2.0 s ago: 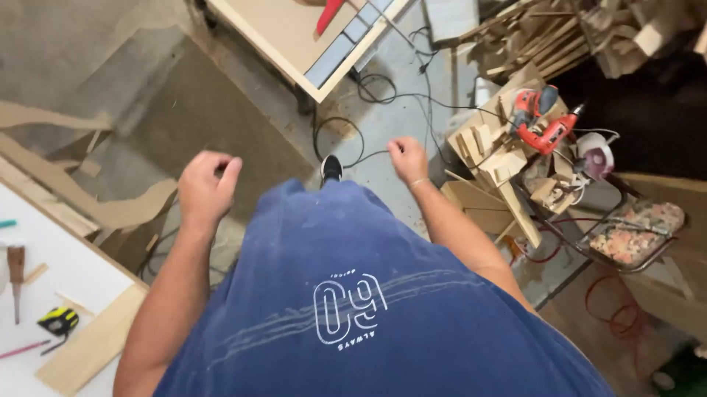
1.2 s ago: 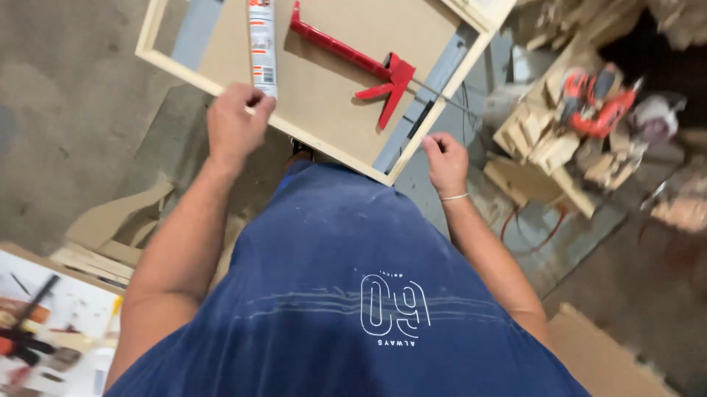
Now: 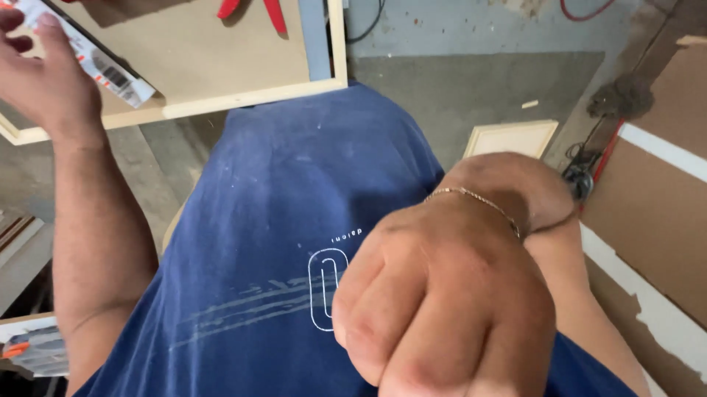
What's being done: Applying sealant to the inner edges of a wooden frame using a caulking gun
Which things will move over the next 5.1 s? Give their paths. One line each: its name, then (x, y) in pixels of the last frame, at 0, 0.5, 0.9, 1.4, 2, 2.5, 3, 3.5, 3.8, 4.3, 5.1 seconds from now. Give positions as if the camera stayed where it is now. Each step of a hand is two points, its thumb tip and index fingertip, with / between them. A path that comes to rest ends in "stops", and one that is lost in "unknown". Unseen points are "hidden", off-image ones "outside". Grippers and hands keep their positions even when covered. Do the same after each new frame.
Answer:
white sealant cartridge: (86, 53) (86, 53) (86, 53) (75, 44) (35, 84) (115, 74) (100, 78) (104, 52) (97, 75) outside (99, 109)
red caulking gun: (254, 9) (254, 9) (254, 9) (254, 9) (254, 9) (254, 9) (254, 9) outside outside (176, 60) (228, 96)
left hand: (41, 20)/(19, 12) (34, 25)/(64, 42) (58, 37)/(31, 28) (97, 7)/(76, 26) (32, 31)/(39, 46) (81, 70)/(75, 81) (84, 35)/(83, 53) (104, 18)/(112, 20) (123, 54)/(118, 41) (23, 57)/(21, 46) (44, 31)/(114, 36)
right hand: (389, 306)/(377, 288) (388, 276)/(387, 270) (388, 70)/(404, 83) (403, 91)/(397, 96) outside (268, 355)/(306, 329) outside outside (286, 7)/outside (290, 64)/(282, 38) (321, 79)/(323, 54)

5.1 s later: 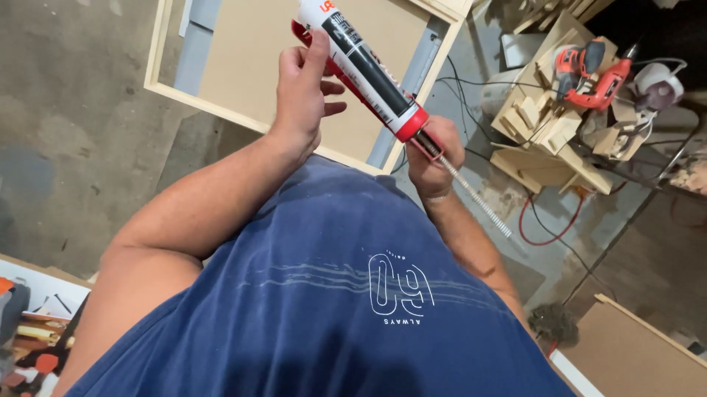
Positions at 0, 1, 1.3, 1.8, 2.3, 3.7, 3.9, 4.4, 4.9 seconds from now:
white sealant cartridge: (358, 63) (347, 51) (229, 3) (251, 27) (272, 29) (269, 20) (258, 13) (244, 1) (315, 15)
red caulking gun: (387, 105) (383, 90) (286, 46) (297, 62) (314, 68) (307, 61) (302, 55) (291, 49) (351, 72)
left hand: (317, 35)/(319, 61) (353, 35)/(361, 38) outside outside/(267, 1) outside/(280, 3) outside outside outside outside/(331, 4)
right hand: (412, 139)/(421, 128) (396, 128)/(421, 102) (443, 134)/(415, 137) (429, 176)/(447, 160) (435, 151)/(426, 153) (474, 115)/(431, 115) (439, 127)/(418, 117) (420, 141)/(405, 133) (368, 128)/(374, 103)

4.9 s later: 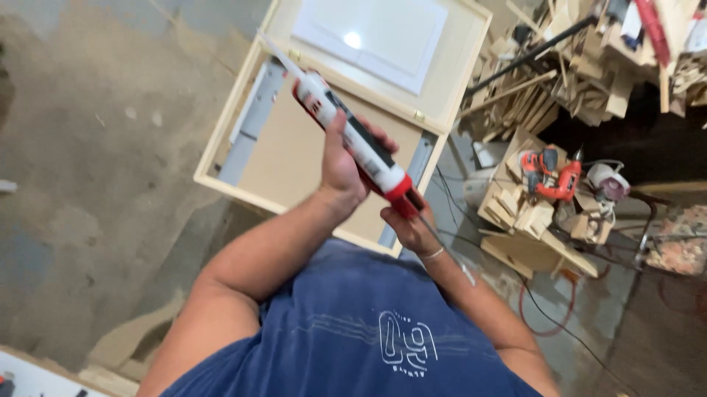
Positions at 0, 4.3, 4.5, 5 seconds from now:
white sealant cartridge: (349, 132) (369, 133) (336, 155) (226, 142)
red caulking gun: (376, 170) (409, 169) (382, 187) (276, 172)
right hand: (386, 213)/(389, 194) (425, 208)/(420, 217) (405, 223)/(390, 225) (406, 239)/(396, 207)

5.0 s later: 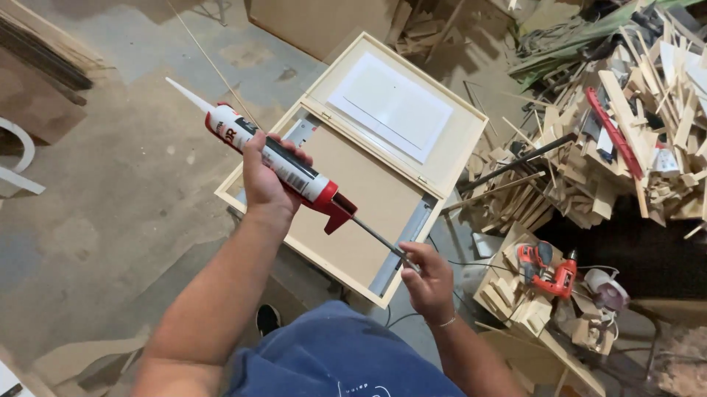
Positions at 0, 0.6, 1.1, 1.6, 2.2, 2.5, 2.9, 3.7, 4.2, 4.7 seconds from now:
white sealant cartridge: (268, 154) (268, 153) (326, 181) (343, 198) (379, 209) (381, 209) (383, 208) (383, 204) (386, 207) (391, 216)
red caulking gun: (302, 185) (302, 188) (356, 215) (373, 237) (408, 242) (411, 242) (412, 241) (412, 236) (416, 239) (423, 247)
left hand: (260, 133)/(276, 141) (269, 136)/(279, 137) (319, 167)/(330, 178) (335, 188)/(347, 204) (341, 173)/(339, 163) (348, 181)/(344, 175) (350, 180)/(347, 172) (352, 179)/(346, 170) (354, 190)/(349, 173) (361, 206)/(355, 181)
right hand: (404, 269)/(398, 241) (396, 261)/(385, 236) (369, 252)/(362, 235) (384, 262)/(378, 260) (424, 271)/(407, 280) (427, 271)/(412, 281) (428, 269)/(413, 281) (429, 264)/(412, 275) (437, 267)/(418, 275) (441, 272)/(422, 286)

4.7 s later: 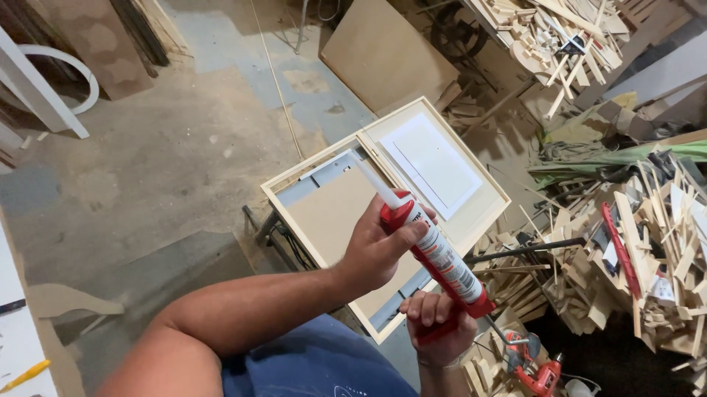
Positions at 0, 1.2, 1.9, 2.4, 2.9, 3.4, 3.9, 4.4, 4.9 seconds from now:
white sealant cartridge: (435, 248) (419, 243) (422, 243) (427, 244) (443, 253) (405, 235) (394, 213) (408, 200) (398, 194)
red caulking gun: (457, 283) (441, 278) (444, 278) (449, 278) (468, 282) (420, 261) (405, 236) (422, 221) (411, 211)
left hand: (421, 228)/(417, 207) (392, 206)/(387, 206) (398, 208)/(396, 203) (408, 211)/(405, 208) (416, 220)/(415, 221) (349, 237)/(351, 239) (345, 209)/(331, 209) (346, 150)/(378, 177) (362, 180)/(364, 175)
right hand: (462, 314)/(440, 322) (454, 318)/(433, 326) (456, 315)/(434, 324) (461, 315)/(440, 324) (476, 324)/(459, 304) (419, 296)/(413, 285) (398, 264)/(393, 255) (422, 246)/(412, 240) (412, 232)/(402, 229)

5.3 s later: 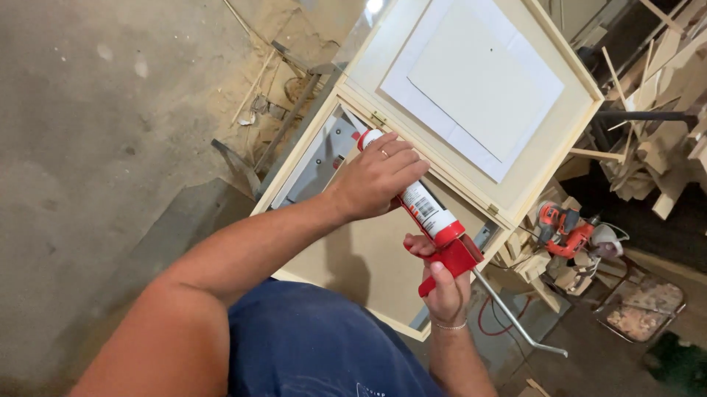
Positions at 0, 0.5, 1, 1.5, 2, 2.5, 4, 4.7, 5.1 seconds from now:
white sealant cartridge: (408, 182) (405, 169) (407, 170) (408, 169) (415, 167) (419, 163) (416, 164) (405, 159) (406, 162)
red caulking gun: (431, 215) (427, 201) (429, 201) (432, 202) (440, 197) (447, 193) (442, 194) (427, 191) (429, 192)
left hand: (412, 190)/(428, 168) (414, 166)/(420, 155) (414, 169)/(422, 153) (327, 172)/(319, 134) (298, 164)/(292, 168) (298, 162)/(293, 170) (297, 163)/(293, 171) (359, 184)/(355, 142) (406, 168)/(429, 146)
right hand: (437, 265)/(423, 254) (434, 248)/(419, 238) (438, 249)/(423, 241) (441, 245)/(426, 242) (450, 240)/(437, 237) (459, 230)/(442, 232) (453, 232)/(439, 236) (436, 237)/(424, 237) (438, 237)/(425, 237)

